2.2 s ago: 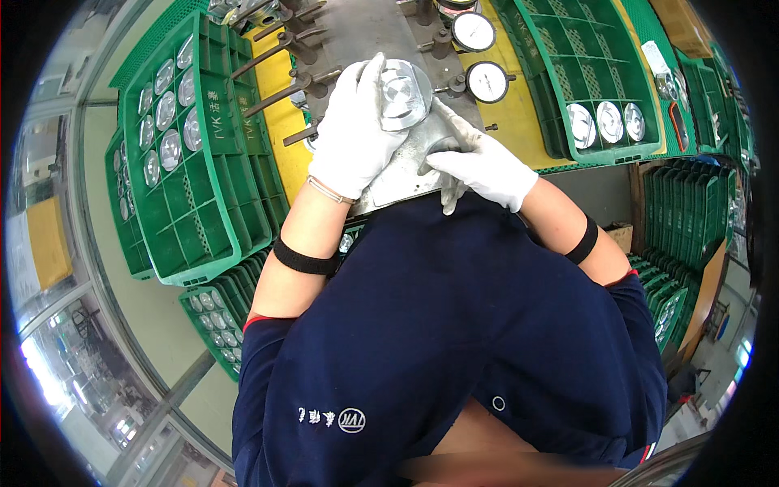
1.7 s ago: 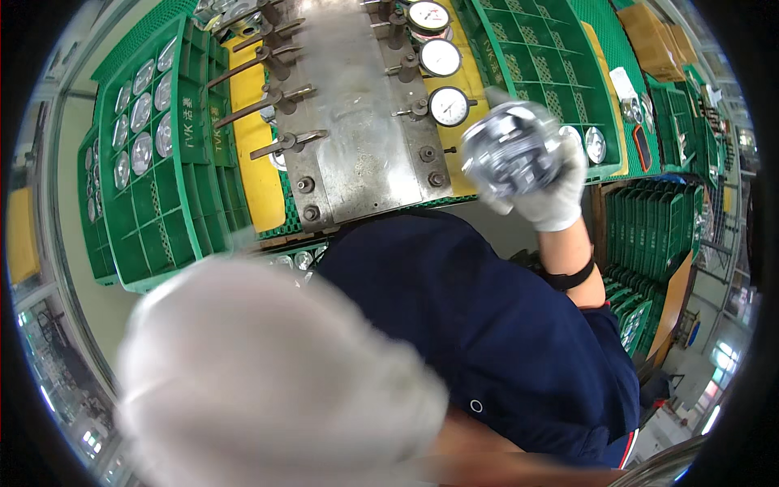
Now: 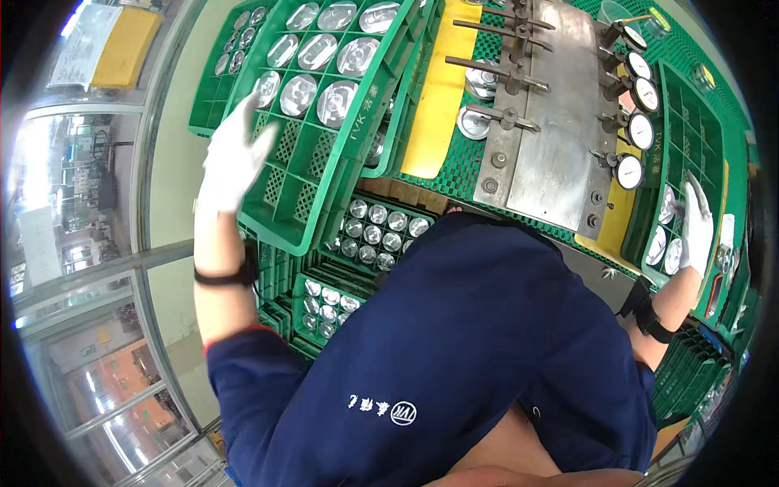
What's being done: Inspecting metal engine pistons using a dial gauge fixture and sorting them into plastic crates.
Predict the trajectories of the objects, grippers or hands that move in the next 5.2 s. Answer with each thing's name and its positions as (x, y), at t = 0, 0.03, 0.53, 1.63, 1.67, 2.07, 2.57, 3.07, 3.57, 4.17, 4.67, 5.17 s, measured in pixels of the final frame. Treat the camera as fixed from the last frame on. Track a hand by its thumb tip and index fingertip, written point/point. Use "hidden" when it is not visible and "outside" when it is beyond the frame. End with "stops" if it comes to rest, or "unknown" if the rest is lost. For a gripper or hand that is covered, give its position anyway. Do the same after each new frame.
silver metal piston: (338, 102) (338, 102) (327, 85) (569, 152) (568, 149) (566, 134) (566, 134) (566, 134) (596, 199) (697, 217) (683, 215) (683, 217)
silver metal piston: (358, 56) (358, 56) (358, 56) (358, 56) (358, 56) (358, 56) (358, 56) (358, 56) (358, 56) (321, 48) (339, 35) (506, 128)
left hand: (264, 140)/(241, 107) (289, 126)/(275, 85) (326, 108)/(313, 50) (560, 175)/(581, 116) (560, 175)/(579, 114) (557, 157)/(578, 98) (556, 156)/(577, 98) (557, 156)/(580, 100) (605, 238)/(631, 155) (322, 72)/(318, 29) (332, 50)/(329, 9) (537, 163)/(556, 96)
right hand: (689, 194)/(689, 183) (686, 188)/(686, 177) (670, 223)/(672, 206) (567, 217)/(578, 172) (563, 215)/(577, 170) (564, 204)/(580, 160) (563, 206)/(580, 160) (564, 207)/(579, 162) (611, 205)/(588, 170) (694, 207)/(709, 209) (695, 204)/(703, 211) (698, 214)/(692, 190)

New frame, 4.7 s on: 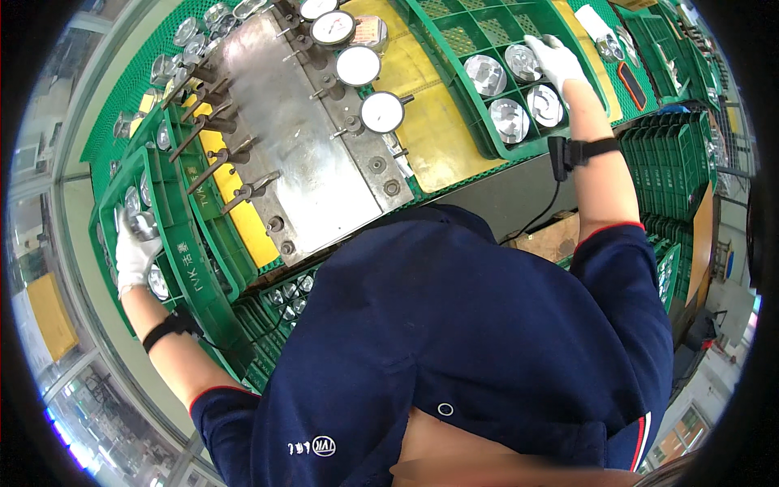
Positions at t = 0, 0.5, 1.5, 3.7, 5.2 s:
silver metal piston: (144, 225) (251, 208) (318, 144) (552, 58) (552, 58)
silver metal piston: (158, 281) (158, 281) (158, 281) (150, 274) (308, 151)
left hand: (153, 231)/(128, 205) (275, 225)/(222, 180) (320, 172)/(282, 121) (162, 285)/(138, 253) (323, 177)/(292, 122)
right hand: (526, 38)/(546, 34) (497, 65)/(472, 48) (352, 204)/(346, 144) (575, 30)/(593, 30) (349, 209)/(344, 147)

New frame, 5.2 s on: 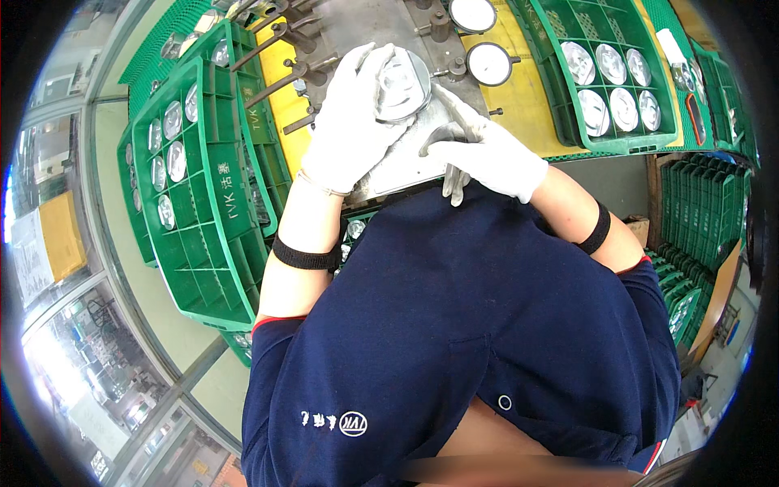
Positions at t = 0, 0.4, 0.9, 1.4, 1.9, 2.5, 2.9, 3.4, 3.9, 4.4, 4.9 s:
silver metal piston: (397, 84) (398, 82) (400, 79) (586, 3) (552, 10) (556, 17) stops
silver metal piston: (191, 103) (191, 103) (191, 103) (191, 103) (191, 103) (196, 92) (153, 115) (409, 137) (410, 108) (394, 80) (441, 113)
left hand: (407, 116)/(390, 48) (406, 111)/(388, 45) (407, 106)/(387, 43) (328, 134)/(298, 56) (166, 174)/(141, 163) (215, 89)/(194, 83) (171, 125)/(130, 99) (377, 161)/(397, 98) (406, 133)/(396, 71) (398, 105)/(383, 43) (436, 148)/(419, 55)
right hand: (434, 153)/(434, 90) (433, 147)/(433, 88) (431, 144)/(433, 81) (583, 14)/outside (536, 2)/outside (598, 103)/(602, 91) (595, 86)/(591, 61) (518, 89)/(499, 56) (442, 167)/(439, 117) (428, 152)/(435, 93) (458, 118)/(435, 83)

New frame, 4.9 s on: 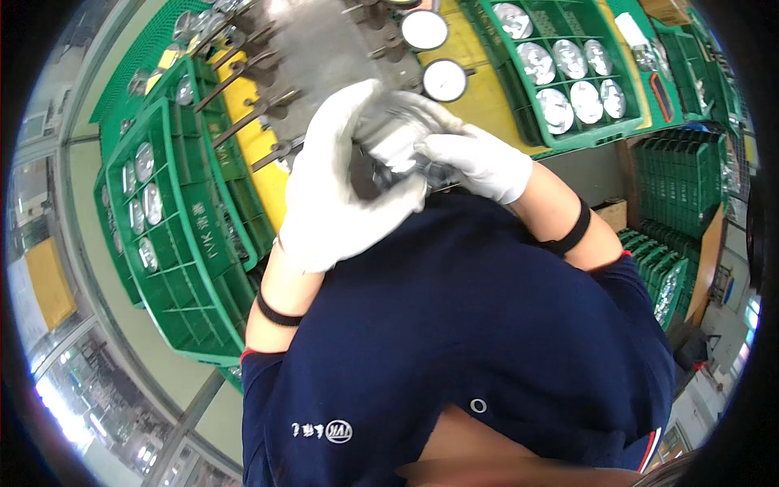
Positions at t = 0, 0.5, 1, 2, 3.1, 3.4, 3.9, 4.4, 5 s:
silver metal piston: (396, 144) (552, 12) (546, 20) stops
silver metal piston: (152, 203) (152, 203) (152, 203) (189, 275) (354, 117) (350, 107) (355, 120) (353, 111) (439, 140)
left hand: (396, 174)/(370, 85) (246, 239)/(206, 206) (146, 236)/(128, 223) (224, 284)/(159, 247) (369, 148)/(334, 86) (352, 142)/(356, 86) (369, 151)/(332, 82) (361, 139)/(325, 75) (414, 185)/(441, 106)
right hand: (414, 143)/(391, 107) (540, 8)/outside (547, 17)/(564, 22) (491, 58)/(475, 40) (392, 190)/(396, 126) (392, 186)/(397, 128) (398, 186)/(399, 122) (396, 184)/(393, 119) (409, 182)/(389, 107)

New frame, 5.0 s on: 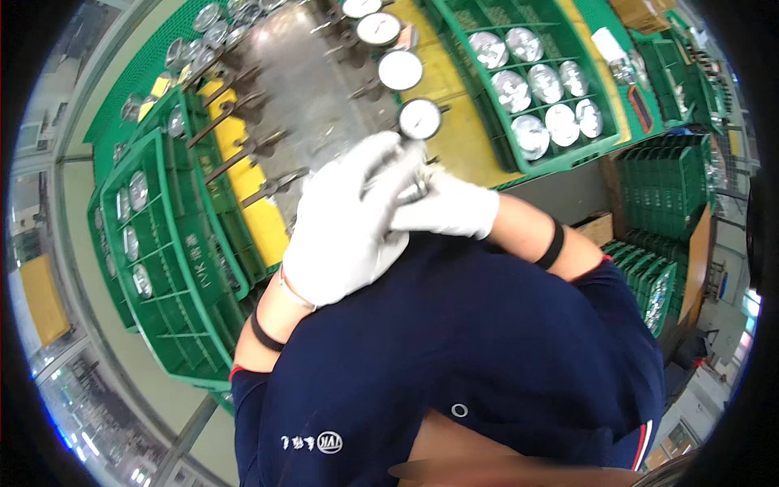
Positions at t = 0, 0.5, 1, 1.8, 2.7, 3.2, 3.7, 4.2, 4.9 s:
silver metal piston: (408, 180) (564, 33) (546, 40) stops
silver metal piston: (142, 281) (142, 281) (142, 281) (152, 266) (248, 448) (323, 298) (343, 183) (336, 149) (375, 187)
left hand: (389, 221)/(409, 149) (284, 248)/(240, 214) (184, 324)/(157, 308) (158, 279)/(134, 246) (252, 485)/(214, 442) (349, 313)/(288, 270) (351, 204)/(328, 145) (340, 171)/(317, 115) (399, 211)/(354, 113)
right hand: (384, 218)/(366, 147) (546, 30)/(570, 12) (533, 34)/(550, 29) (573, 133)/(575, 112) (393, 65)/(357, 46) (406, 152)/(375, 108) (387, 218)/(378, 175) (371, 207)/(374, 146) (392, 178)/(367, 148)

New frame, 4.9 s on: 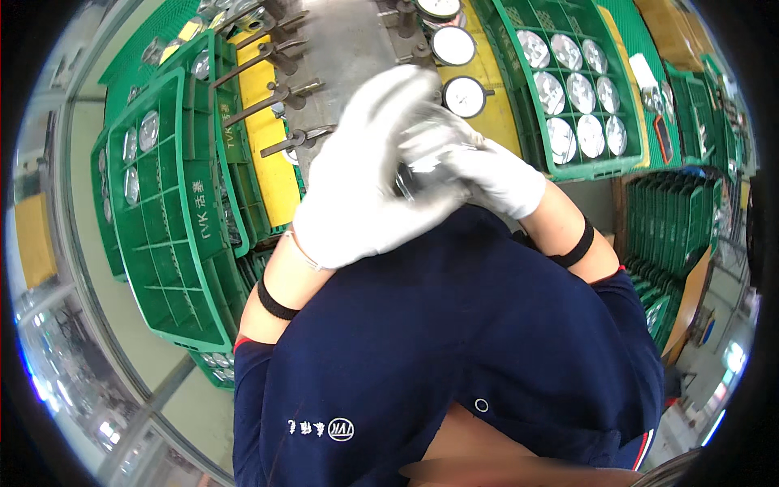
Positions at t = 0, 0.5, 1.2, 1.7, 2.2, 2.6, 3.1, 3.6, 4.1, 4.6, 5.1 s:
silver metal piston: (426, 156) outside (529, 8) (514, 13) (514, 13) (514, 13) (514, 13) (514, 13) (514, 13) hidden hidden
silver metal piston: (131, 185) hidden hidden (136, 181) (113, 190) (154, 273) (361, 169) (373, 139) (376, 123) (376, 136) (375, 118)
left hand: (443, 187)/(423, 74) (380, 226)/(336, 186) (189, 314)/(156, 296) (140, 192)/(125, 166) (124, 201)/(91, 178) (176, 284)/(115, 265) (383, 206)/(324, 137) (377, 178)/(358, 106) (384, 156)/(379, 86) (387, 165)/(381, 94) (384, 141)/(376, 77)
right hand: (440, 153)/(410, 119) outside (533, 15)/(537, 15) (605, 132)/(601, 119) (592, 161)/(589, 144) (489, 76)/(469, 52) (434, 145)/(412, 123) (413, 197)/(415, 146) (407, 197)/(416, 138) (410, 198)/(414, 135) (408, 187)/(412, 125)

